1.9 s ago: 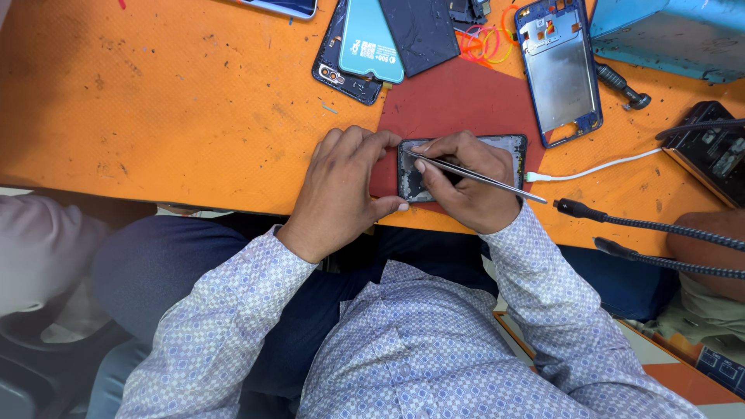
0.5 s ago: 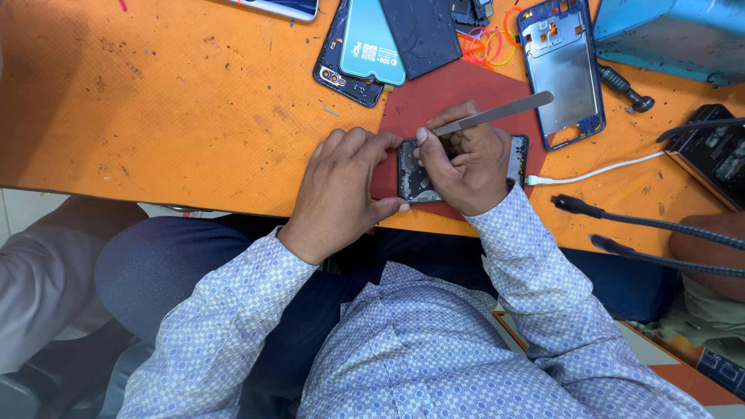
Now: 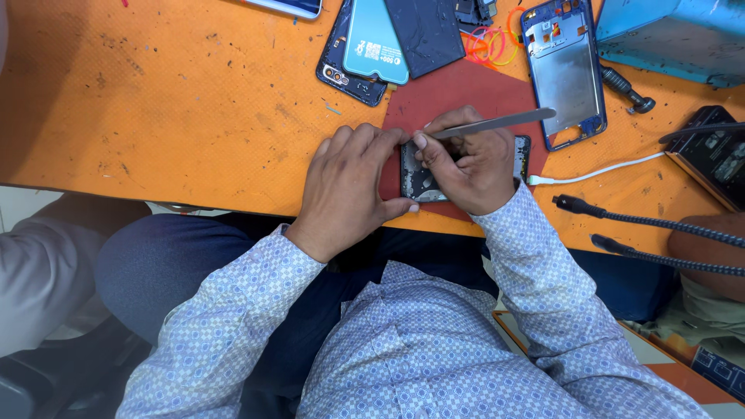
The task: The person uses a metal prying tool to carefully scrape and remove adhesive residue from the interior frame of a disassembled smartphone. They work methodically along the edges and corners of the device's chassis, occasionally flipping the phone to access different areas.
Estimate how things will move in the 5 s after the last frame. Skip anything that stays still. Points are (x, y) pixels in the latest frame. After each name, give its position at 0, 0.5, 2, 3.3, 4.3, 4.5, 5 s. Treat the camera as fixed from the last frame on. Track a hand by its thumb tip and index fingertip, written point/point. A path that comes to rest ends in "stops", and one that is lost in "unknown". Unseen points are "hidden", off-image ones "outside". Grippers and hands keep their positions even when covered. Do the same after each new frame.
metal tweezers: (481, 126) (495, 134) (528, 171) (544, 139) (517, 225) (514, 226) (486, 195)
left hand: (411, 212)/(401, 137) (412, 210)/(405, 137) (418, 218)/(410, 149) (424, 218)/(409, 148) (429, 213)/(432, 202) (426, 219)/(414, 214) (420, 221)/(403, 155)
right hand: (422, 137)/(431, 135) (430, 136)/(441, 133) (468, 165)/(483, 153) (471, 131)/(485, 130) (452, 227)/(461, 208) (446, 232)/(452, 214) (438, 174)/(462, 162)

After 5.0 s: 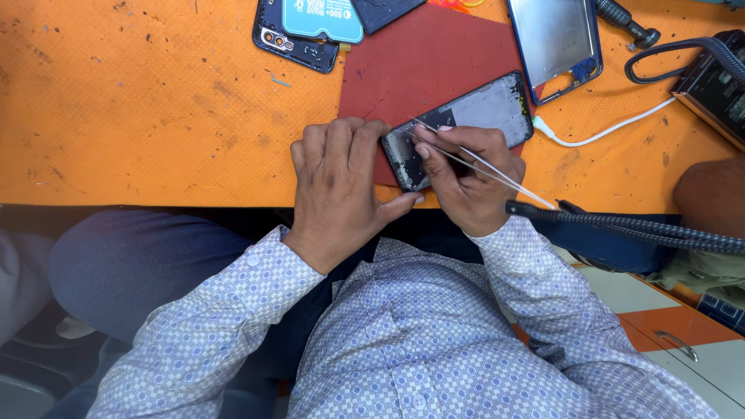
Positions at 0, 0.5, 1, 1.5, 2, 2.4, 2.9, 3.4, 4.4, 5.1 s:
metal tweezers: (480, 166) (474, 169) (469, 169) (463, 167) (482, 156) (497, 125) (479, 140) (501, 134) (482, 143) (491, 139)
left hand: (409, 199)/(383, 127) (409, 196)/(382, 130) (410, 193)/(380, 130) (410, 194)/(381, 132) (408, 197)/(383, 131) (411, 200)/(384, 129) (412, 194)/(385, 126) (415, 196)/(391, 120) (418, 193)/(394, 121) (418, 194)/(403, 117)
right hand: (425, 146)/(451, 131) (416, 149)/(438, 135) (411, 152)/(428, 137) (408, 153)/(424, 142) (422, 140)/(444, 128) (423, 123)/(447, 106) (416, 136)/(433, 121) (433, 122)/(456, 104) (419, 130)/(441, 117) (428, 134)/(443, 122)

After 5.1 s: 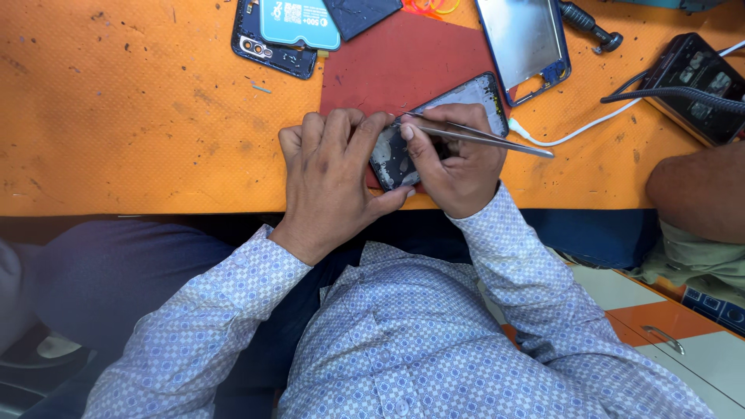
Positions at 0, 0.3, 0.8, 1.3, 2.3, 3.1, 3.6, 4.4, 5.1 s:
metal tweezers: (474, 136) (464, 152) (487, 141) (472, 159) (499, 142) (480, 153) (466, 156) (485, 153) (471, 170)
right hand: (413, 134)/(426, 122) (405, 137)/(419, 121) (425, 123)/(445, 114) (417, 130)/(435, 118) (444, 111)/(461, 105) (431, 118)/(444, 111) (420, 134)/(428, 122) (442, 113)/(459, 108) (423, 130)/(438, 124)

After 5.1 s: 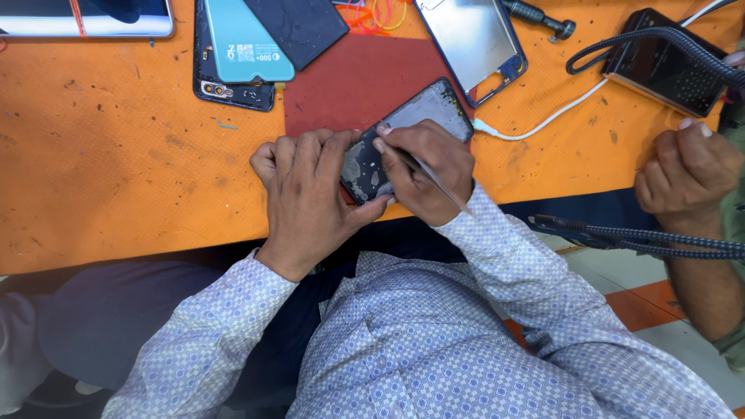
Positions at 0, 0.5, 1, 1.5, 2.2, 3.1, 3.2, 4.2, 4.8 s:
metal tweezers: (431, 176) (465, 132) (417, 168) (460, 151) (402, 102) (413, 97) (456, 78) (429, 49) (418, 52)
left hand: (385, 204)/(354, 134) (385, 204)/(351, 137) (380, 203)/(350, 136) (385, 207)/(347, 136) (380, 206)/(337, 160) (380, 204)/(337, 157) (381, 203)/(340, 157) (382, 204)/(349, 137) (381, 206)/(349, 140)
right hand: (380, 145)/(391, 138) (421, 107)/(428, 106) (381, 151)/(384, 142) (401, 125)/(415, 118) (366, 137)/(370, 112) (372, 126)/(383, 114) (396, 105)/(410, 87) (390, 98)/(396, 76) (391, 104)/(398, 83)

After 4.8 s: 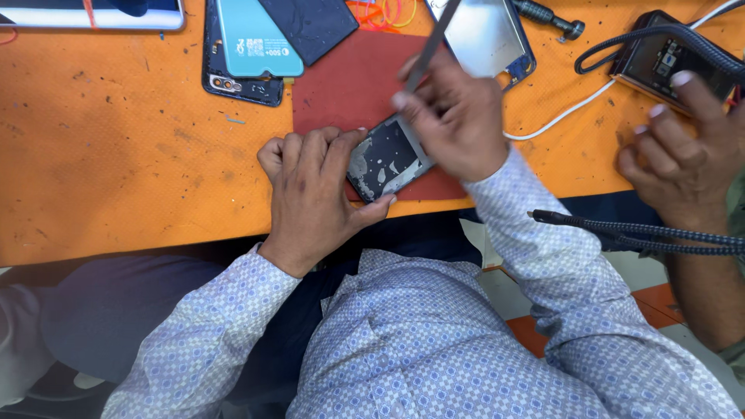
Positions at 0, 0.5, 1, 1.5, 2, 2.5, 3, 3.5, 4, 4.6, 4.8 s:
metal tweezers: (431, 48) (453, 165) (448, 150) (449, 149) (438, 100) (457, 95) (434, 135) (467, 97) (442, 128) (455, 117) (502, 84)
right hand: (402, 100)/(409, 78) (400, 148)/(416, 132) (392, 145)/(410, 129) (389, 144)/(407, 128) (382, 123)/(395, 109) (393, 116)/(408, 100) (382, 135)/(393, 118) (402, 105)/(418, 88) (392, 127)/(404, 112) (406, 117)/(413, 114) (436, 81)/(454, 70)

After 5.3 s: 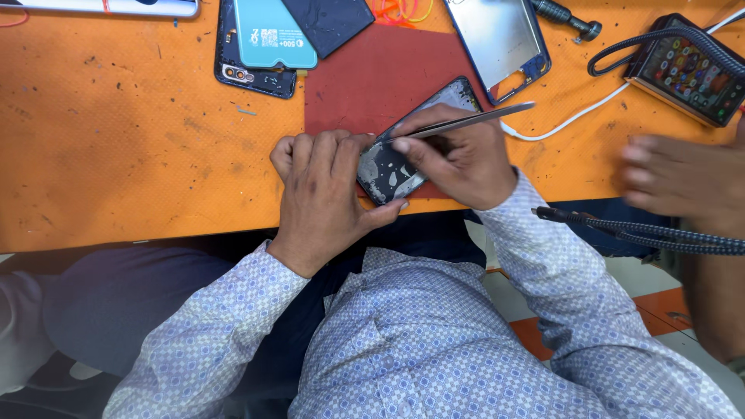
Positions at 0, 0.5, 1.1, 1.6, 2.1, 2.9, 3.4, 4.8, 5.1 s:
metal tweezers: (459, 123) (427, 90) (492, 62) (451, 83) (489, 68) (520, 118) (480, 170) (479, 154) (477, 160)
gray and black phone chassis with adhesive residue: (421, 142) (423, 142) (423, 140) (421, 141) (421, 139) (412, 140) (406, 155) stops
left hand: (401, 206)/(368, 139) (401, 206)/(365, 142) (403, 205)/(368, 137) (401, 204)/(365, 137) (399, 203)/(366, 135) (402, 207)/(354, 145) (398, 196)/(372, 140) (418, 145)/(424, 90) (417, 145)/(422, 90)
right hand: (398, 143)/(398, 133) (385, 133)/(392, 126) (433, 86)/(436, 85) (413, 113)/(422, 109) (439, 81)/(443, 86) (454, 108)/(460, 98) (437, 143)/(449, 133) (447, 114)/(458, 113) (442, 117)/(455, 121)

